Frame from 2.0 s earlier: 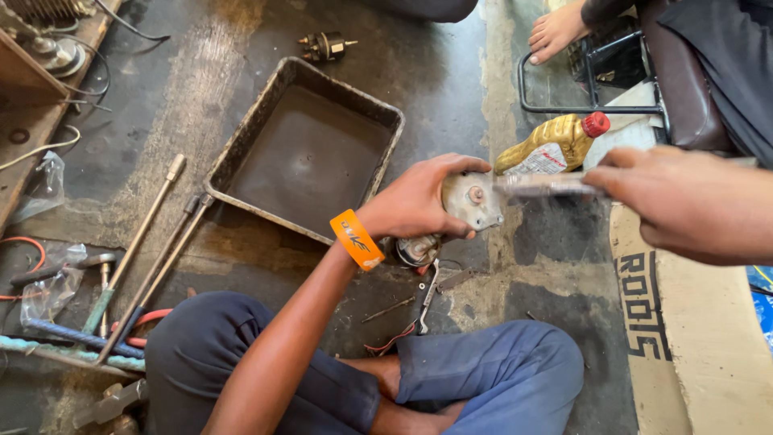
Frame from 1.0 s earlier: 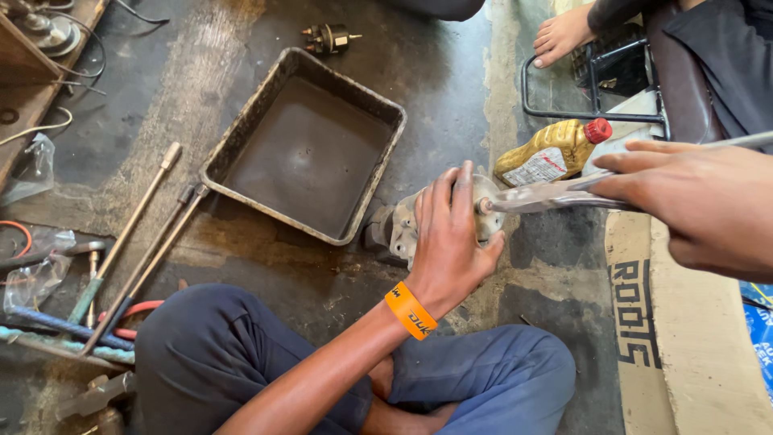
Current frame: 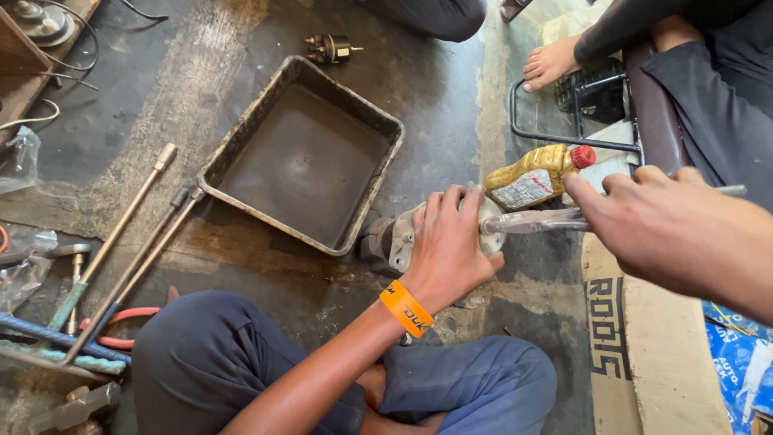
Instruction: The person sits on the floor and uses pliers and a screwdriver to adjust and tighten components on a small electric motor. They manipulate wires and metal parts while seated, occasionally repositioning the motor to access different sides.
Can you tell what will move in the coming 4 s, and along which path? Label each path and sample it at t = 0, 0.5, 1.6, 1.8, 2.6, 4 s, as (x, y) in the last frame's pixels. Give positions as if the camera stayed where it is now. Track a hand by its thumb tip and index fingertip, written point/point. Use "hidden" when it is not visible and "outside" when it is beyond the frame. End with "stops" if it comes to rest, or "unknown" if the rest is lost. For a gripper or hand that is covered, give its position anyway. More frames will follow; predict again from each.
grey metal starter motor: (437, 237) (433, 235) (437, 231) (433, 232) (456, 241) (454, 243)
steel pliers: (565, 220) (563, 217) (579, 214) (618, 250) (527, 236) (514, 234)
left hand: (497, 258)/(477, 187) (495, 254)/(479, 188) (498, 253)/(483, 186) (496, 257)/(487, 190) (479, 258)/(482, 197) (481, 258)/(482, 197)
right hand: (629, 229)/(598, 192) (624, 226)/(603, 203) (605, 262)/(586, 252) (620, 323)/(601, 298) (555, 280)/(535, 243) (546, 265)/(528, 217)

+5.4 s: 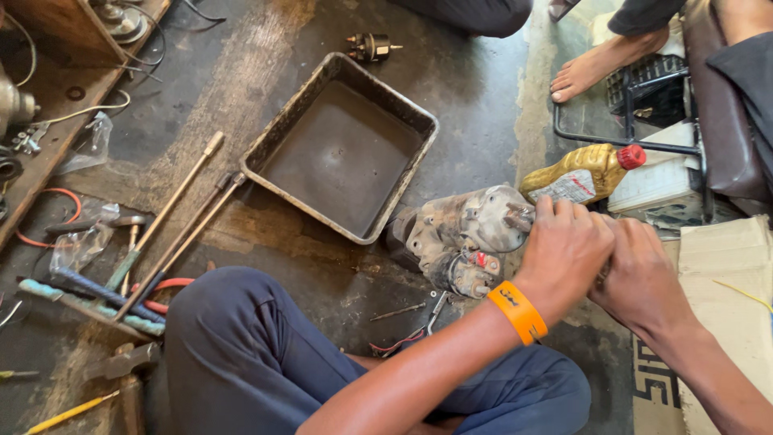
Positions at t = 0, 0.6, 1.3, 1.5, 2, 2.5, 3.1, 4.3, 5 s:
grey metal starter motor: (465, 236) (465, 236) (477, 233) (485, 222) (484, 219) (476, 226) (477, 220) (462, 218) (462, 218)
steel pliers: (550, 227) (552, 232) (544, 289) (543, 287) (630, 241) (549, 228) (551, 225) (541, 215) (538, 215)
left hand: (596, 237)/(591, 234) (615, 243)/(610, 217) (501, 281)/(494, 191) (477, 263)/(491, 176) (473, 246)/(500, 157) (534, 226)/(527, 190) (529, 226)/(533, 189) (595, 268)/(640, 209) (582, 267)/(651, 185)
right hand: (591, 268)/(597, 219) (599, 277)/(610, 232) (536, 355)/(522, 310) (541, 352)/(526, 299) (623, 307)/(633, 224) (594, 287)/(564, 215) (606, 291)/(571, 210) (563, 277)/(575, 237) (583, 272)/(596, 228)

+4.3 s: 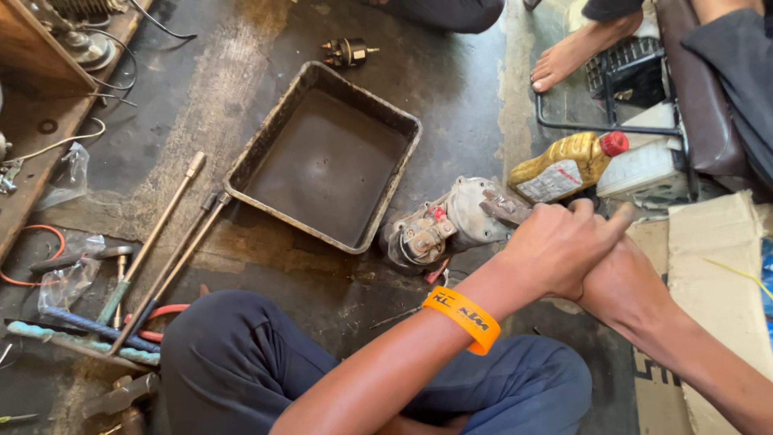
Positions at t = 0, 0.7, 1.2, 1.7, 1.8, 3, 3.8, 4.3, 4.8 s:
steel pliers: (527, 217) (523, 219) (526, 220) (533, 220) (531, 219) (526, 215) (559, 219) (570, 238) (495, 282)
left hand: (582, 267)/(621, 207) (570, 267)/(629, 183) (591, 241)/(593, 210) (603, 250)/(615, 212) (607, 238)/(619, 200) (586, 236)/(592, 201) (491, 235)/(478, 207) (493, 225)/(474, 206) (502, 222)/(503, 210)
right hand: (552, 278)/(562, 237) (571, 271)/(581, 228) (574, 277)/(579, 249) (591, 289)/(590, 254) (597, 282)/(600, 234) (584, 262)/(590, 229) (627, 275)/(587, 197) (563, 314)/(554, 253) (492, 341)/(483, 288)

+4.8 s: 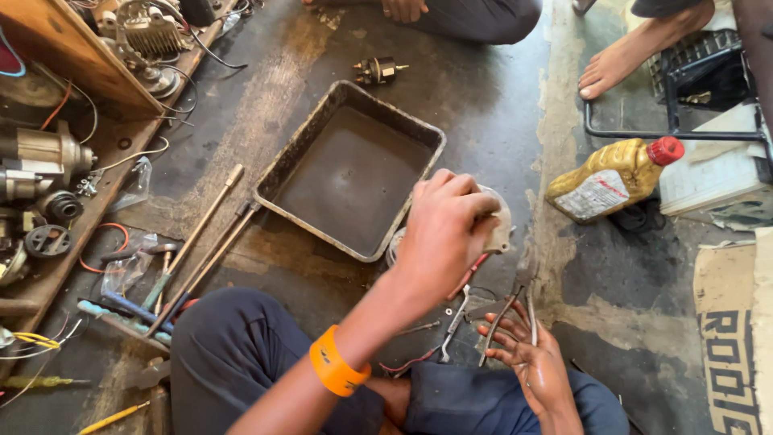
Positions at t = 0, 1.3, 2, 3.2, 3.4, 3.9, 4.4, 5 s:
steel pliers: (522, 294) (540, 237) (529, 241) (543, 236) (545, 239) (539, 246) (535, 245) (545, 243)
left hand: (497, 226)/(497, 213) (498, 238)/(503, 201) (492, 237)/(509, 211) (499, 237)/(515, 202) (495, 248)/(514, 209) (495, 245)/(514, 212) (494, 243)/(514, 210) (509, 252)/(513, 213)
right hand: (513, 356)/(510, 299) (613, 295)/(551, 220) (601, 299)/(551, 227) (614, 304)/(571, 238) (621, 306)/(579, 240) (601, 321)/(574, 250) (593, 314)/(573, 226) (603, 308)/(586, 233)

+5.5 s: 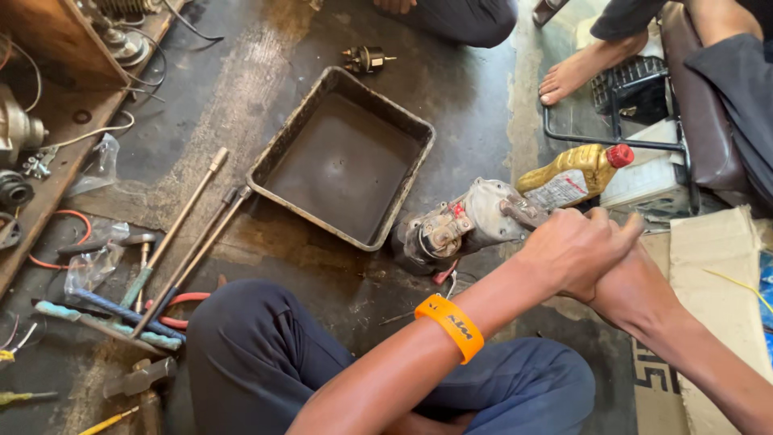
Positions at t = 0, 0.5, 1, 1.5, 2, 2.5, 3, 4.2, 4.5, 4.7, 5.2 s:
grey metal starter motor: (463, 224) (463, 224) (468, 222) (463, 228) (447, 225) (471, 225) (475, 213) (506, 216) stops
steel pliers: (541, 221) (541, 220) (549, 266) (489, 281) (465, 285) (483, 304) stops
flat metal blade strip: (481, 293) (481, 293) (481, 293) (481, 293) (481, 293) (481, 293) hidden hidden hidden (474, 309) (565, 283)
left hand: (591, 270)/(624, 220) (598, 259)/(612, 228) (504, 219)/(495, 191) (505, 221)/(499, 210) (457, 250)/(441, 187) (450, 215)/(480, 184) (469, 182)/(503, 144) (477, 301)/(475, 298) (460, 296)/(457, 301) (466, 315)/(461, 312) (522, 278)/(528, 207)
right hand: (565, 275)/(569, 247) (581, 269)/(593, 241) (541, 318)/(533, 274) (488, 324)/(474, 295) (464, 303)/(467, 292) (475, 265)/(500, 177) (441, 218)/(537, 207) (605, 406)/(609, 398) (505, 295)/(508, 288) (498, 307)/(493, 301) (607, 300)/(588, 294)

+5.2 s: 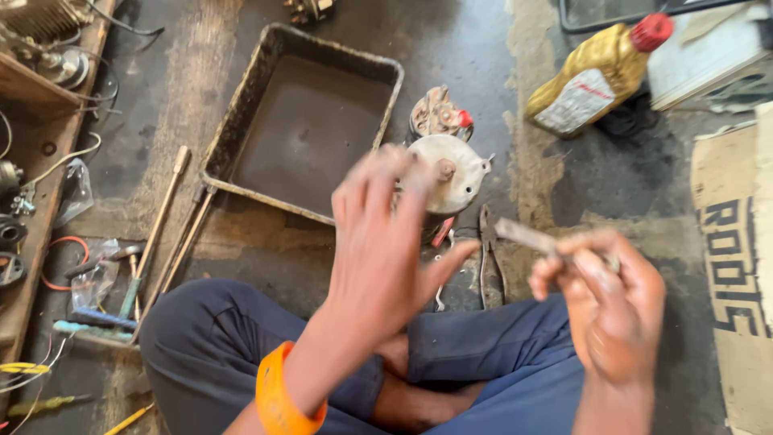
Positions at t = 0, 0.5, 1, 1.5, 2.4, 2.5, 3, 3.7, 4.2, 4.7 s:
grey metal starter motor: (440, 167) (415, 176) stops
steel pliers: (489, 253) (489, 253) (489, 253) (489, 253) (489, 253) (489, 253) (489, 253) (489, 253) (489, 253) (488, 293)
flat metal blade strip: (537, 242) (449, 224) (401, 212) (389, 210) (369, 211) (370, 208) (365, 209) (368, 208) (372, 213) (383, 210)
left hand: (463, 250)/(433, 170) (430, 210)/(428, 127) (410, 207)/(381, 162) (421, 202)/(418, 230) (412, 198)/(417, 231) (413, 203)/(416, 222) (432, 237)/(435, 265) (438, 235)/(441, 261) (446, 225)/(457, 246) (451, 226)/(459, 248)
right hand: (584, 257)/(562, 253) (477, 225)/(481, 198) (455, 211)/(439, 223) (454, 215)/(436, 213) (456, 209)/(439, 214) (461, 203)/(442, 209) (456, 201)/(431, 222) (454, 198)/(433, 219) (532, 221)/(516, 226) (466, 254)/(478, 243)

